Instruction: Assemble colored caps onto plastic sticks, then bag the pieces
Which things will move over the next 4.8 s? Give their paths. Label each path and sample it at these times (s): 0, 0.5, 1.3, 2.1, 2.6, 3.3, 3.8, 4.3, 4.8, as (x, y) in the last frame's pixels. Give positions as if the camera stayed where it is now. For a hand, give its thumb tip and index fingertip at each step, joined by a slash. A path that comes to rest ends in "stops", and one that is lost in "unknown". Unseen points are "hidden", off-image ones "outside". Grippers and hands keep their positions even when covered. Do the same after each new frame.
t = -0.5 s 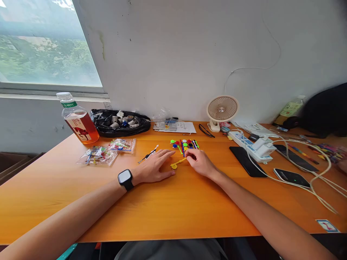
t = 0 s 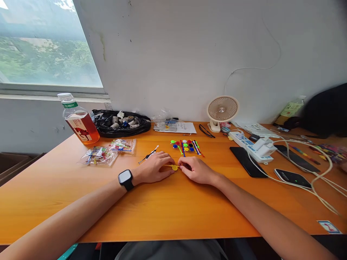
left hand: (175, 171)/(177, 166) (174, 171)/(177, 169) (173, 167)/(175, 167) (172, 167)/(174, 167) (173, 168)/(175, 168) (172, 167)/(172, 169) (172, 168)/(172, 171) (171, 158)/(172, 159) (167, 153)/(170, 152)
right hand: (183, 167)/(180, 170) (181, 169)/(178, 170) (180, 166)/(180, 168) (183, 168)/(182, 171) (183, 168)/(183, 171) (184, 168)/(183, 170) (184, 169)/(182, 170) (182, 153)/(181, 160) (185, 152)/(190, 161)

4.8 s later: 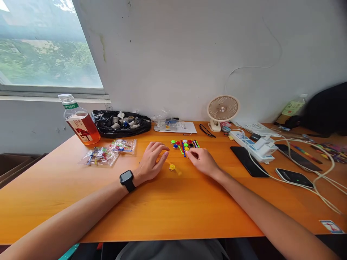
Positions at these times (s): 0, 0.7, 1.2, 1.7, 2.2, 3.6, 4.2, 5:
blue round cap: (176, 146) (176, 146) (176, 146) (176, 146) (176, 146) (176, 146) (176, 146) (170, 163)
blue plastic stick: (184, 152) (185, 156) (184, 160) (180, 157) (179, 163) (183, 148) (181, 150) (178, 160)
left hand: (167, 153)/(170, 152) (168, 154)/(170, 154) (168, 153)/(170, 154) (167, 153)/(170, 154) (168, 154)/(170, 156) (158, 153)/(166, 150) (173, 168)/(176, 156) (173, 166)/(174, 163)
right hand: (185, 151)/(190, 161) (188, 157)/(183, 154) (185, 157)/(185, 159) (187, 154)/(187, 157) (185, 160)/(186, 162) (188, 155)/(180, 153) (188, 155)/(179, 154) (185, 159)/(181, 160)

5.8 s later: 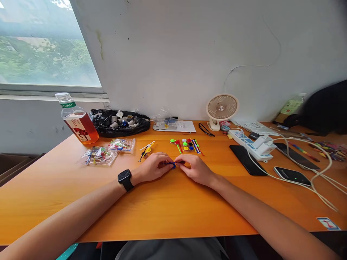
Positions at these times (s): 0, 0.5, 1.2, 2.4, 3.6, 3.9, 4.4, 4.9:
blue plastic stick: (173, 162) (174, 165) (173, 165) (173, 172) stops
left hand: (173, 165)/(174, 167) (174, 166)/(174, 167) (174, 165)/(173, 167) (168, 153)/(171, 154) (161, 157)/(170, 155) stops
right hand: (178, 164)/(174, 165) (178, 165)/(176, 168) (175, 166)/(175, 167) (189, 142)/(200, 161) (183, 159)/(181, 157) (183, 159)/(177, 153) (184, 160)/(178, 153) (186, 161)/(177, 148)

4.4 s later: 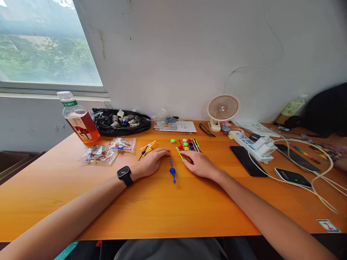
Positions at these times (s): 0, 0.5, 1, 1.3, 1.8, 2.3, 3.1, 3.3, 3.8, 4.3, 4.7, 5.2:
green round cap: (173, 141) (173, 141) (173, 141) (173, 141) (173, 141) (173, 141) (173, 141) (173, 141) (173, 141) (174, 146) (176, 154) (176, 154)
green plastic stick: (180, 155) (180, 155) (177, 156) (176, 157) (177, 158) (178, 154) (179, 143) (177, 142) (176, 142) (179, 147) (183, 157) (183, 173)
right hand: (185, 160)/(178, 153) (187, 161)/(178, 148) (183, 158)/(183, 159) (182, 159)/(181, 160) (181, 159)/(181, 161) (188, 156)/(184, 159) (187, 151)/(179, 149) (182, 154)/(176, 147) (178, 155)/(176, 146) (183, 149)/(183, 155) (188, 145)/(198, 158) (180, 153)/(194, 164)

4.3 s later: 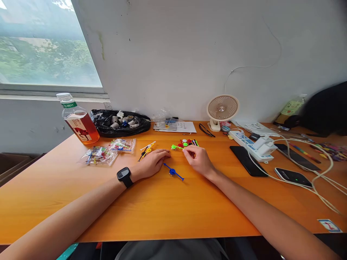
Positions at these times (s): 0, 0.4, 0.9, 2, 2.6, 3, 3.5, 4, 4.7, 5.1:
green round cap: (173, 147) (175, 155) (175, 155) (170, 162) (173, 165) stops
green plastic stick: (178, 147) (183, 158) (183, 174) (174, 161) (174, 157) (173, 160) (171, 161) (169, 161) stops
left hand: (164, 158)/(172, 158) (164, 158)/(173, 158) (165, 155)/(172, 154) (173, 166)/(169, 161) (174, 170)/(174, 156) (173, 163)/(174, 161) stops
right hand: (183, 150)/(183, 156) (188, 146)/(197, 159) (179, 154)/(193, 165) (179, 156)/(185, 168) (180, 156)/(183, 163) (178, 161)/(181, 165) (176, 164)/(175, 166) stops

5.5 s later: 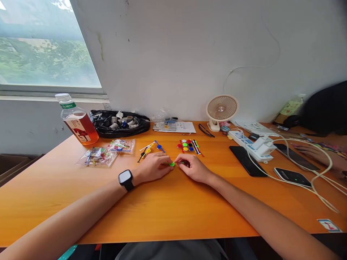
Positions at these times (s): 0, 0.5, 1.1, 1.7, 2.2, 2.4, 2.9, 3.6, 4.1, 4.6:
left hand: (173, 167)/(171, 166) (174, 170)/(172, 170) (167, 154)/(170, 151) (169, 157)/(173, 153) (170, 157)/(174, 155) (170, 158)/(174, 155) (171, 159)/(175, 157) stops
right hand: (178, 164)/(175, 166) (179, 165)/(176, 167) (189, 143)/(192, 158) (184, 157)/(180, 155) (184, 158)/(186, 161) (185, 158)/(185, 161) (184, 157)/(182, 157) (185, 157)/(185, 158) (186, 155)/(184, 157) (186, 155)/(182, 157)

